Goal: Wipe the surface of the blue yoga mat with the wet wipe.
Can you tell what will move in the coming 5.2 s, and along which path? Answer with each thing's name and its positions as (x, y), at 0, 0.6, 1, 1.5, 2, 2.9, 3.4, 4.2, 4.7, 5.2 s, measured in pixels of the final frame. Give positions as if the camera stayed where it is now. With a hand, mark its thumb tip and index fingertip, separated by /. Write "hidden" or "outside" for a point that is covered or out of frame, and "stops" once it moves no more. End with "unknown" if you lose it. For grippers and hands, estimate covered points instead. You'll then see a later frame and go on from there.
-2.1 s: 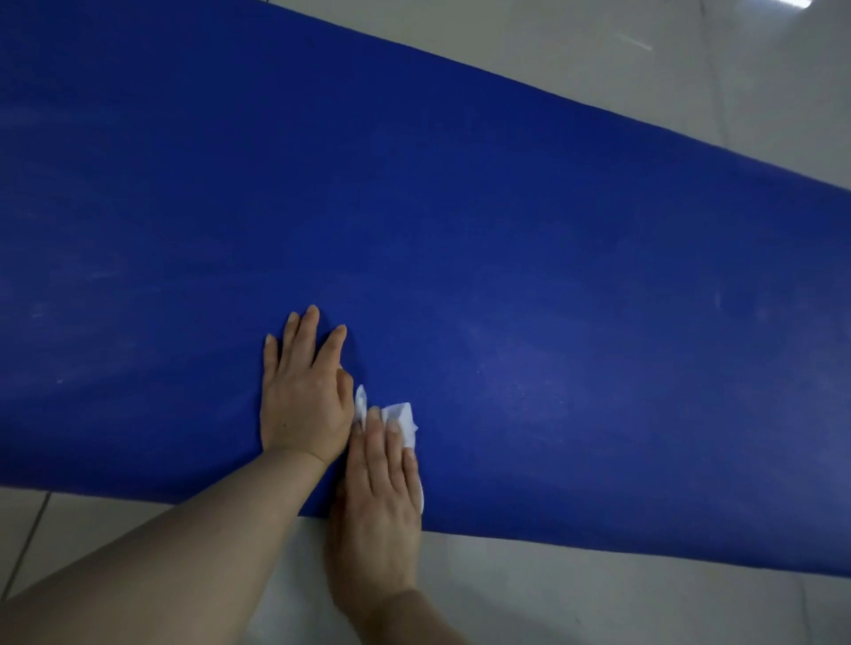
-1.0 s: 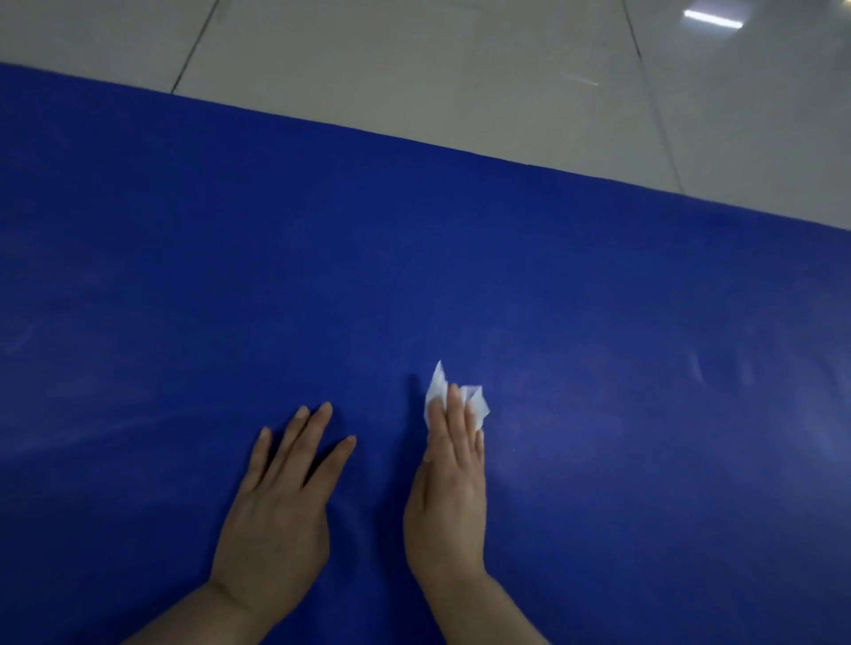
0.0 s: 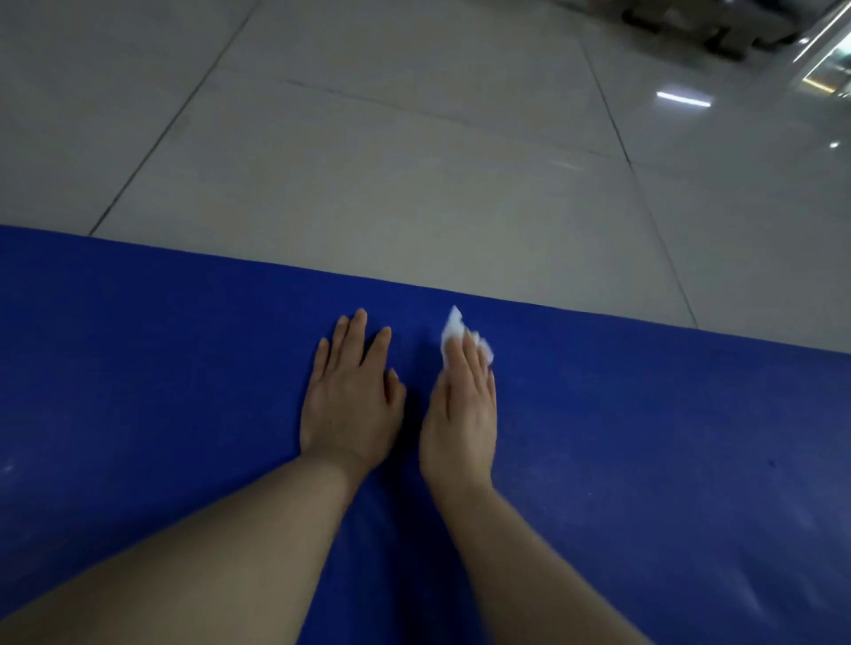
white wet wipe: (465, 339) (589, 315) (476, 293) (439, 316) (567, 338) (558, 338) (543, 319) (452, 323) (462, 338) (591, 381)
left hand: (387, 365)/(380, 317) (393, 364)/(385, 315) (392, 364)/(386, 312) (392, 364)/(384, 314) (391, 370)/(383, 325) (395, 364)/(387, 318) (390, 389)/(394, 369) (387, 445)/(402, 419) (390, 442)/(399, 421) (389, 434)/(399, 416)
right hand: (448, 376)/(451, 326) (562, 324)/(576, 301) (463, 323)/(453, 277) (419, 355)/(421, 296) (515, 354)/(546, 320) (490, 363)/(538, 319) (511, 332)/(528, 286) (437, 363)/(425, 303) (440, 381)/(443, 313) (559, 407)/(587, 348)

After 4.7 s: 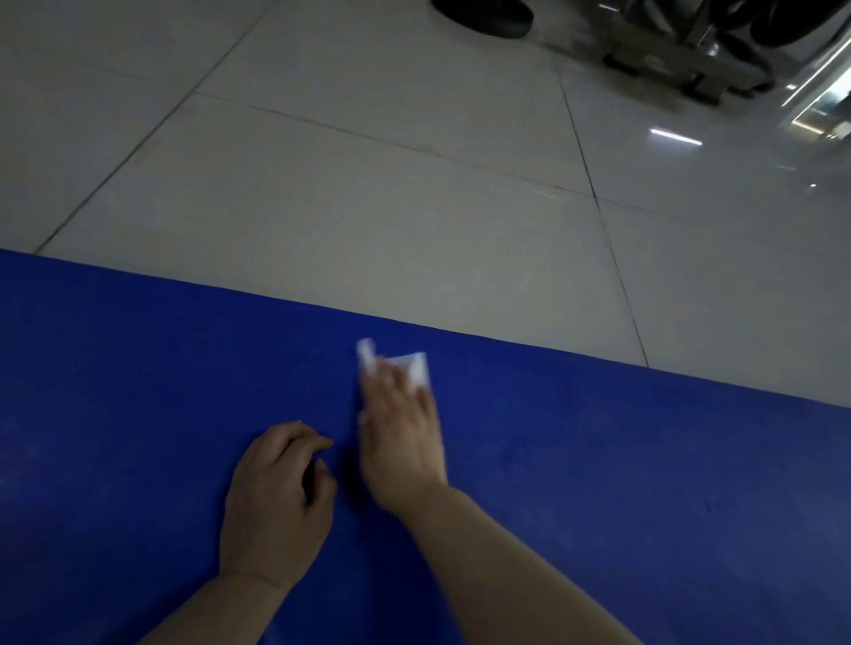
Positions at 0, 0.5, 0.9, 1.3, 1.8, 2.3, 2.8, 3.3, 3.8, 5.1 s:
white wet wipe: (396, 368) (524, 417) (614, 448) (405, 429) (456, 456) (594, 477) (567, 470) (569, 515) (499, 512) (592, 564)
left hand: (314, 472)/(325, 451) (313, 465)/(325, 447) (314, 464)/(326, 449) (311, 462)/(325, 446) (311, 453)/(322, 445) (309, 455)/(322, 445) (309, 450)/(320, 441) (281, 545)/(295, 514) (285, 541)/(295, 508) (284, 533)/(294, 501)
right hand: (373, 411)/(377, 344) (492, 442)/(520, 384) (578, 466)/(602, 410) (379, 482)/(377, 413) (414, 495)/(443, 426) (551, 488)/(595, 444) (528, 495)/(562, 440) (531, 541)/(559, 477) (473, 550)/(499, 470) (556, 588)/(583, 520)

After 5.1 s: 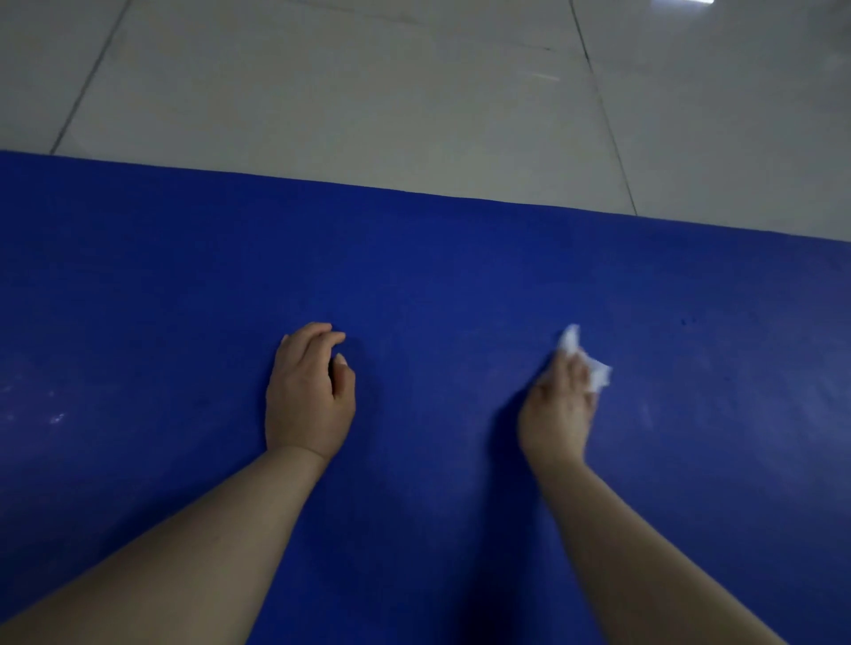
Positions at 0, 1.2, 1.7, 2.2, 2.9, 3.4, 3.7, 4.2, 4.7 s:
white wet wipe: (584, 362) (425, 380) (381, 423) (429, 409) (421, 412) (443, 433) (619, 443) (532, 476) (408, 543)
left hand: (333, 359)/(336, 338) (321, 366)/(328, 344) (314, 421)/(320, 393) (315, 417)/(321, 389) (314, 415)/(322, 391) (314, 415)/(322, 393) (316, 414)/(322, 391) (314, 413)/(320, 390) (309, 552)/(318, 504)
right hand: (555, 383)/(576, 332) (405, 424)/(403, 354) (349, 485)/(349, 412) (397, 460)/(404, 388) (407, 464)/(397, 393) (418, 493)/(419, 417) (584, 468)/(606, 413) (510, 520)/(515, 449) (402, 610)/(387, 526)

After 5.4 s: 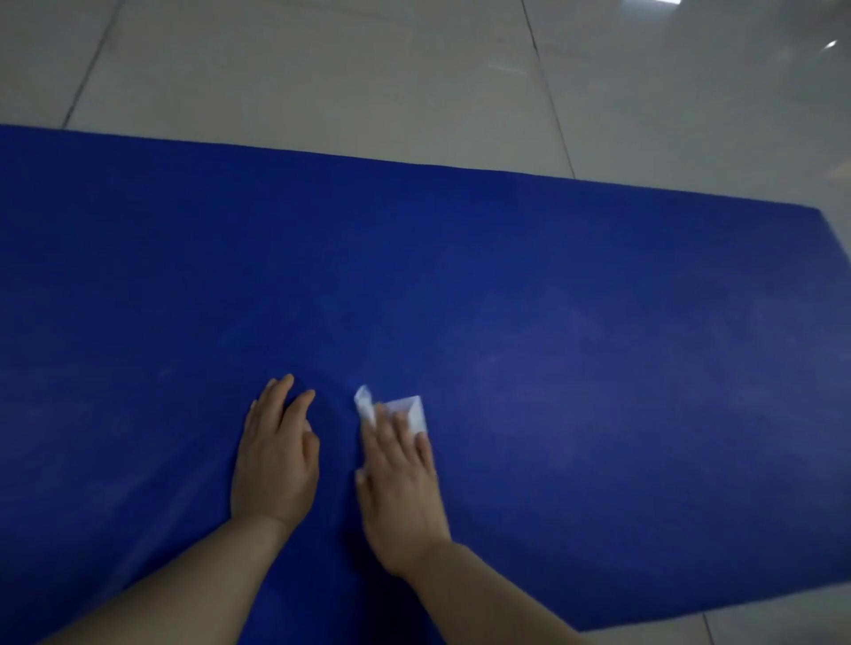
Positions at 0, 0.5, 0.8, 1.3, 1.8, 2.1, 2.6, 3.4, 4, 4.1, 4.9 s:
white wet wipe: (392, 412) (439, 382) (539, 395) (432, 376) (551, 438) (448, 442) (455, 443) (559, 457) (565, 474) (520, 483) (548, 475)
right hand: (368, 465)/(368, 402) (417, 420)/(429, 360) (511, 423)/(524, 368) (413, 416)/(412, 361) (515, 464)/(533, 419) (412, 493)/(431, 430) (429, 496)/(433, 430) (530, 488)/(541, 438) (528, 505)/(546, 458) (485, 529)/(498, 470) (516, 510)/(529, 458)

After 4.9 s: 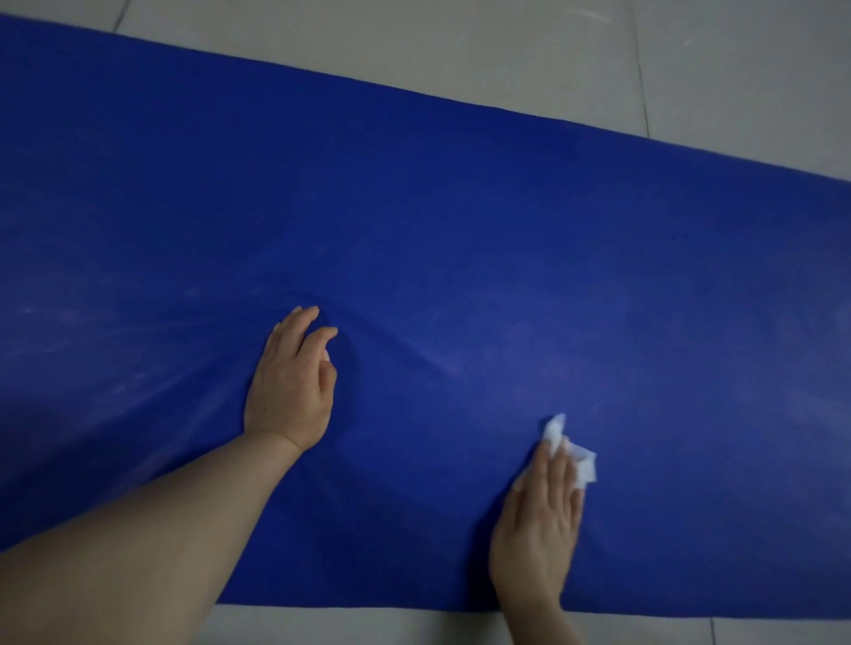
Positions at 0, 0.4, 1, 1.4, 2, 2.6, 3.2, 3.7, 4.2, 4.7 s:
white wet wipe: (569, 452) (567, 416) (547, 252) (549, 249) (545, 247) (551, 239) (559, 222) (587, 112) (710, 144) (646, 131)
left hand: (319, 360)/(328, 334) (332, 351)/(341, 330) (482, 322)/(477, 284) (481, 304)/(485, 260) (511, 214)/(502, 183) (518, 210)/(499, 195) (516, 187)/(509, 156) (534, 178)/(516, 151) stops
right hand: (528, 481)/(551, 432) (524, 450)/(545, 404) (525, 286)/(532, 241) (501, 284)/(525, 239) (506, 289)/(523, 240) (506, 280)/(534, 227) (533, 258)/(534, 209) (560, 127)/(571, 96) (676, 151)/(698, 131) (623, 154)/(633, 116)

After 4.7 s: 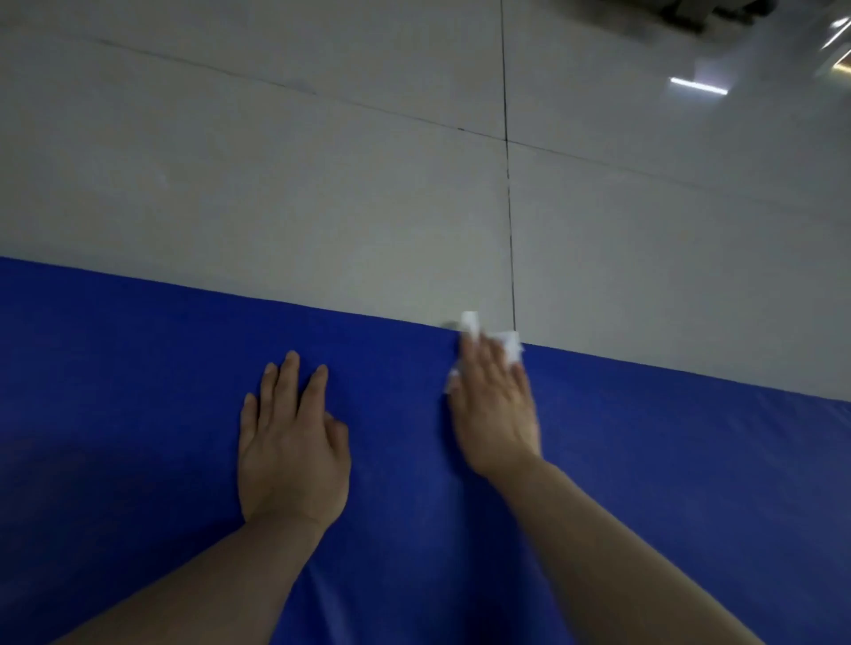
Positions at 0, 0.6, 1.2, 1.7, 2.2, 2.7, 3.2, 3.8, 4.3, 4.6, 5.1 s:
white wet wipe: (489, 342) (418, 336) (387, 362) (470, 396) (560, 440) (627, 466) (407, 477) (608, 556) (542, 555) (422, 574) outside
left hand: (324, 414)/(313, 367) (325, 412)/(314, 362) (329, 411)/(314, 360) (323, 411)/(316, 363) (324, 410)/(315, 361) (323, 408)/(314, 359) (326, 405)/(323, 366) (252, 573)/(268, 499) (236, 572)/(263, 520) stops
right hand: (461, 371)/(474, 320) (406, 385)/(396, 316) (372, 413)/(361, 348) (436, 442)/(452, 369) (522, 476)/(549, 411) (583, 483)/(616, 430) (367, 536)/(381, 470) (556, 562)/(597, 508) (519, 596)/(539, 516) (381, 635)/(405, 540) outside/(628, 617)

